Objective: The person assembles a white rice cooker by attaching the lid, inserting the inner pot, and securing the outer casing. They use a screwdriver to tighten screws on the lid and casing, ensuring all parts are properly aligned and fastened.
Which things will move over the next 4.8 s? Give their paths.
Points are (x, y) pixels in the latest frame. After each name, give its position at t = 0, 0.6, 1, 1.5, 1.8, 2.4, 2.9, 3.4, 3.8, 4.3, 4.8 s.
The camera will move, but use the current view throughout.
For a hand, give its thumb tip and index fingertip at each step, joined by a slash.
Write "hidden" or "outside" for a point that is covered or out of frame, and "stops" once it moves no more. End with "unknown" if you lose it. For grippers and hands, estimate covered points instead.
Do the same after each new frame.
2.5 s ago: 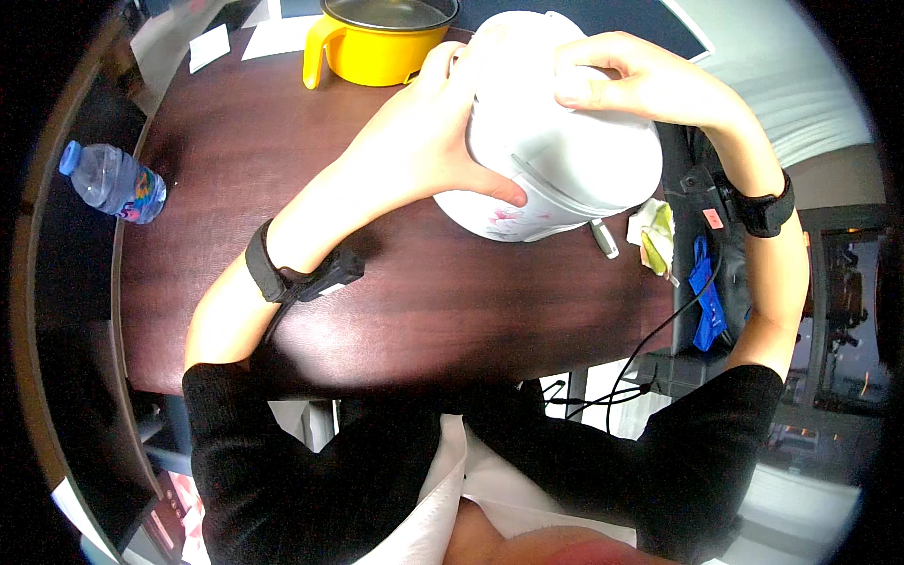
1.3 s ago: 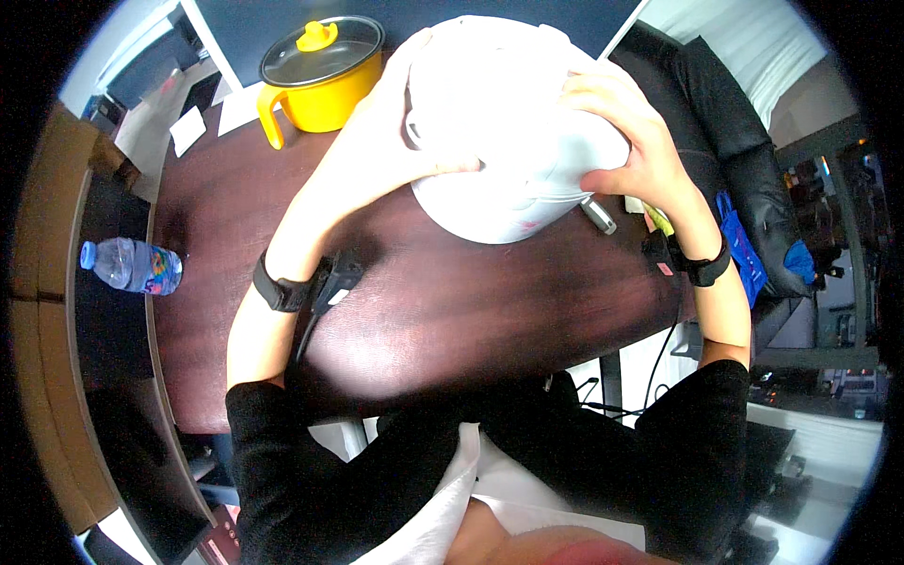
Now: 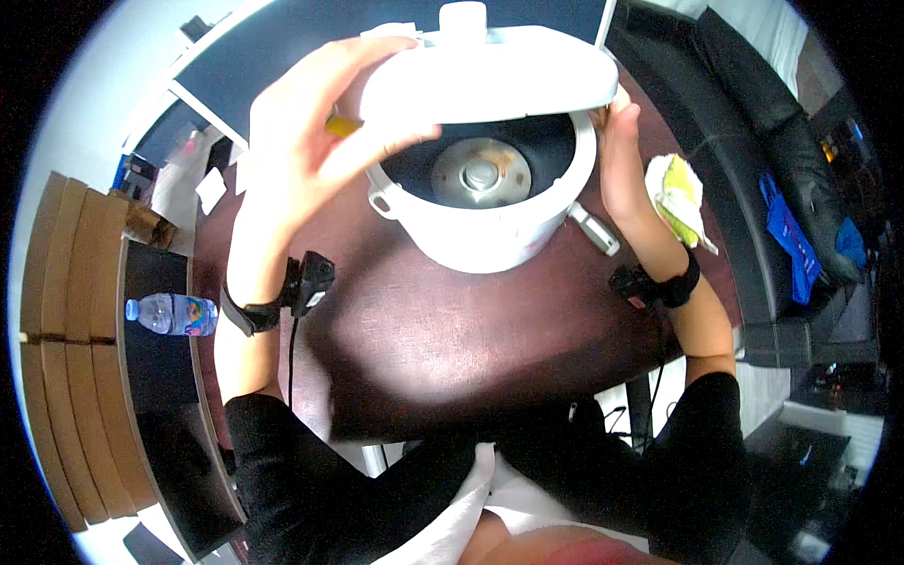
white rice cooker with hinged lid: (483, 162) (479, 134) (477, 132) (480, 135) (491, 144) (490, 153) (488, 156) (478, 159) (426, 162) (422, 163) (392, 157)
left hand: (428, 134)/(416, 48) outside outside outside (448, 160)/(437, 63) (469, 240)/(448, 140) (472, 260)/(448, 142) (449, 255)/(432, 143) (329, 226)/(295, 132) (433, 248)/(420, 146) (369, 240)/(307, 137)
right hand: (621, 95)/(583, 64) outside outside (560, 13)/outside (590, 100)/(570, 39) (619, 131)/(557, 89) (583, 147)/(557, 96) (531, 209)/(536, 110) (481, 268)/(451, 196) (516, 187)/(479, 124) (508, 114)/(495, 94)

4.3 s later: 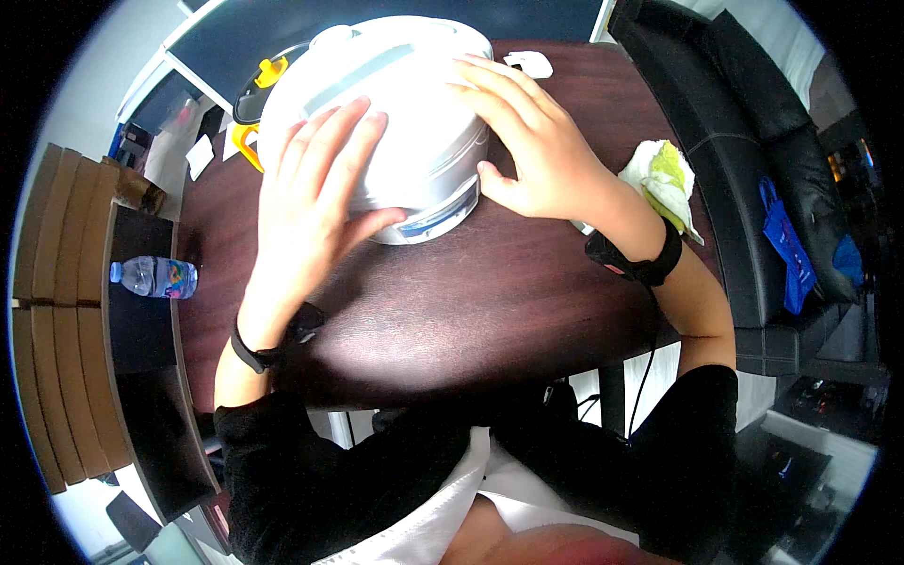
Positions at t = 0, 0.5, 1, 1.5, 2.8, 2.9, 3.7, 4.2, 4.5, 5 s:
white rice cooker with hinged lid: (384, 127) (360, 122) (354, 120) (346, 125) (331, 135) (331, 136) (336, 134) (311, 134) (298, 132) (290, 140)
small white plastic hinge cover: (530, 64) (530, 64) (530, 64) (530, 64) (530, 64) (530, 64) (530, 64) (530, 64) (527, 63) (511, 57)
left hand: (394, 212)/(380, 110) (334, 203)/(279, 103) (355, 188)/(311, 99) (331, 200)/(291, 111) (366, 202)/(297, 108) (371, 202)/(305, 107) (378, 164)/(307, 92) (338, 184)/(281, 108) (343, 185)/(291, 111) (347, 179)/(298, 107)
right hand: (483, 155)/(441, 89) (479, 82)/(466, 62) (432, 100)/(439, 106) (407, 124)/(437, 119) (378, 166)/(405, 157) (378, 166)/(406, 156) (476, 142)/(494, 147) (544, 59)/(562, 68) (520, 76)/(549, 67) (525, 78)/(540, 65)

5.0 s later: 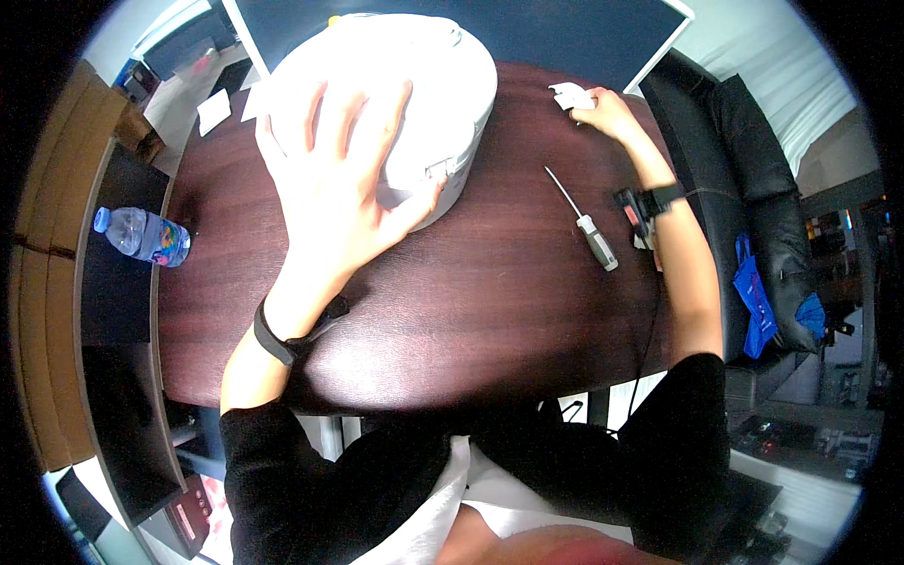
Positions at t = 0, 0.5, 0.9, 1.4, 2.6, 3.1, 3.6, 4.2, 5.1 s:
white rice cooker with hinged lid: (388, 116) (382, 135) stops
small white plastic hinge cover: (572, 96) (522, 233) (490, 269) (468, 267) (476, 239) (485, 226) (498, 225) (551, 202) (484, 208)
left hand: (432, 176)/(414, 84) (502, 295)/(482, 243) (486, 254)/(488, 255) (472, 233)/(474, 243) (468, 240)/(468, 219) (469, 237)/(467, 215) (475, 229)/(474, 209) (514, 190)/(515, 173) (437, 222)/(457, 183)
right hand: (567, 114)/(578, 105) (511, 249)/(520, 201) (479, 283)/(505, 232) (477, 259)/(502, 241) (477, 238)/(490, 239) (479, 225)/(477, 229) (487, 221)/(477, 236) (520, 197)/(508, 207) (460, 208)/(463, 205)

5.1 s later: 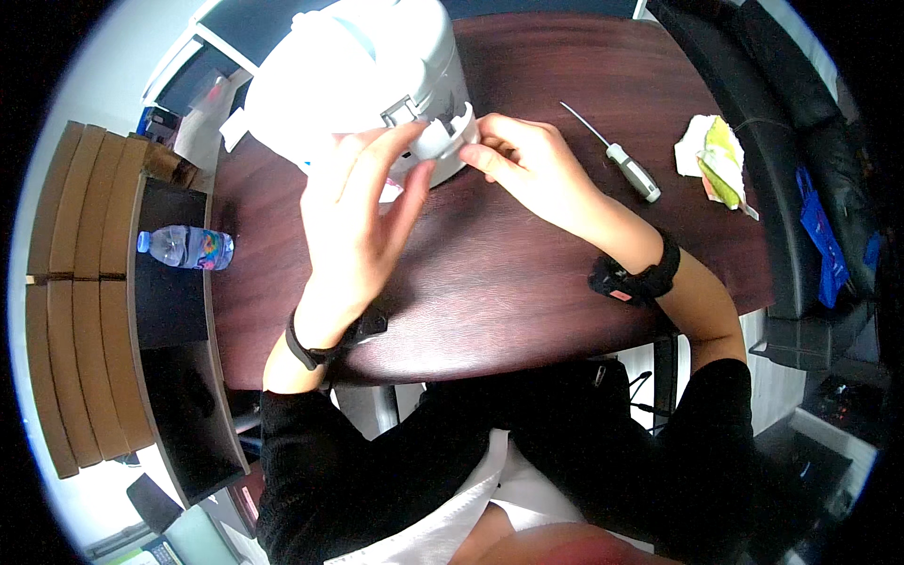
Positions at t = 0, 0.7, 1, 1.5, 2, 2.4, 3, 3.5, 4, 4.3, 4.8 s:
small white plastic hinge cover: (446, 137) (426, 129) (426, 126) (429, 129) (432, 130) (422, 129) (418, 128) (424, 132) stops
left hand: (421, 167)/(420, 122) (404, 145)/(364, 73) (411, 145)/(371, 72) (409, 148)/(374, 68) (408, 142)/(369, 70) (408, 139)/(379, 68) (405, 136)/(376, 66) (379, 154)/(339, 62) (386, 149)/(341, 68) (381, 159)/(335, 69) (381, 159)/(336, 72)
right hand: (455, 153)/(465, 152) (440, 142)/(449, 140) (433, 135)/(467, 140) (443, 133)/(470, 129) (450, 130)/(466, 94) (435, 136)/(406, 30) (424, 134)/(394, 30) (446, 127)/(406, 35) (436, 128)/(410, 41) (441, 125)/(409, 33) (453, 123)/(463, 64)

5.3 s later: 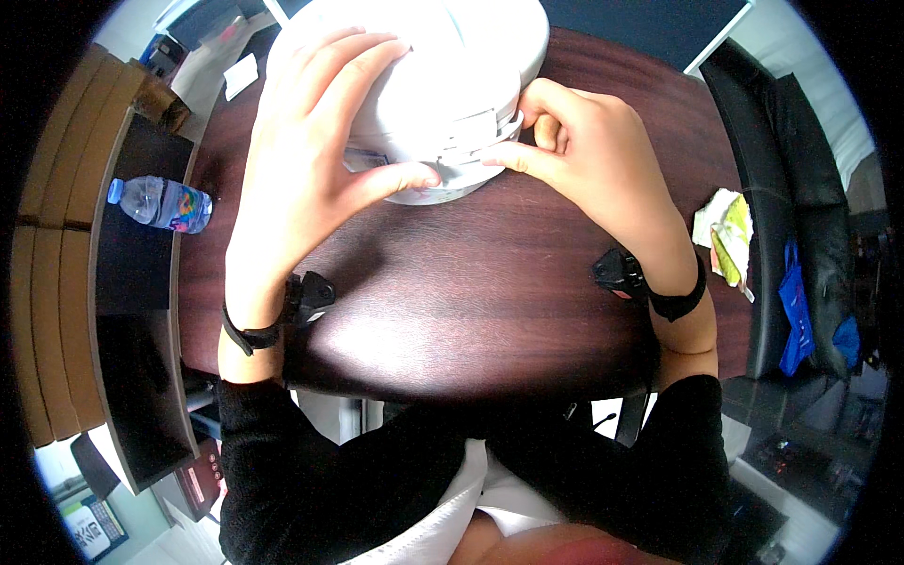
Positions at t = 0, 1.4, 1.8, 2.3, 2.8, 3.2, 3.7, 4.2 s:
left hand: (417, 166)/(403, 43) (440, 157)/(402, 46) (451, 159)/(405, 43) (451, 143)/(406, 44) (448, 148)/(414, 39) (460, 157)/(443, 74) (465, 173)/(451, 97) (466, 178)/(450, 92)
right hand: (490, 152)/(528, 126) (488, 145)/(525, 118) (474, 153)/(498, 43) (467, 146)/(479, 33) (488, 141)/(522, 96) (486, 149)/(515, 112) (490, 162)/(515, 124) (493, 162)/(501, 127)

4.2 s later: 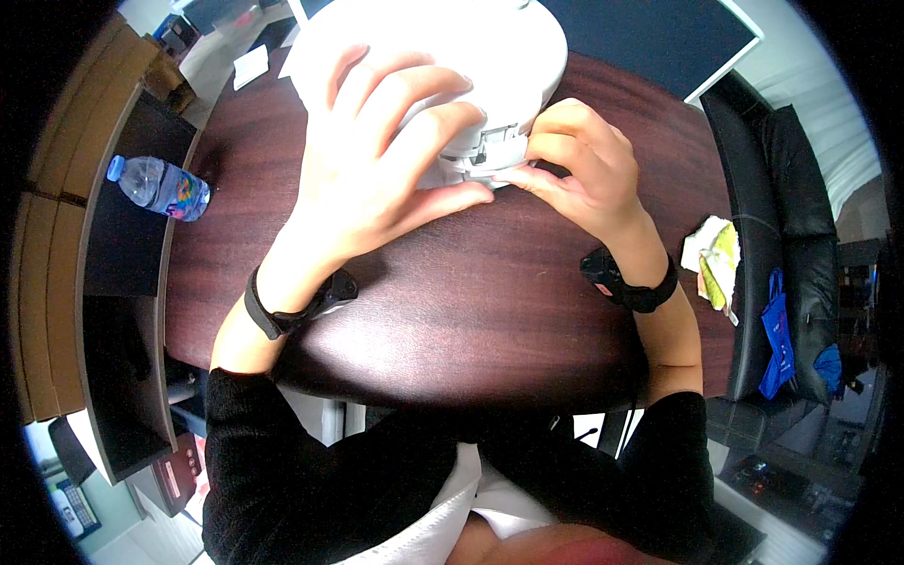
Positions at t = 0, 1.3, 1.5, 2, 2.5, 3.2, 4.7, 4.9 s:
left hand: (475, 191)/(473, 107) (474, 175)/(493, 147) (474, 177)/(493, 145) (466, 173)/(496, 148) (470, 171)/(497, 122) (470, 166)/(495, 91) (480, 168)/(482, 90) (484, 169)/(485, 90)
right hand: (502, 178)/(515, 145) (498, 180)/(517, 149) (494, 182)/(520, 148) (491, 179)/(511, 145) (489, 177)/(504, 146) (496, 161)/(501, 62) (496, 178)/(530, 128) (517, 156)/(513, 146)

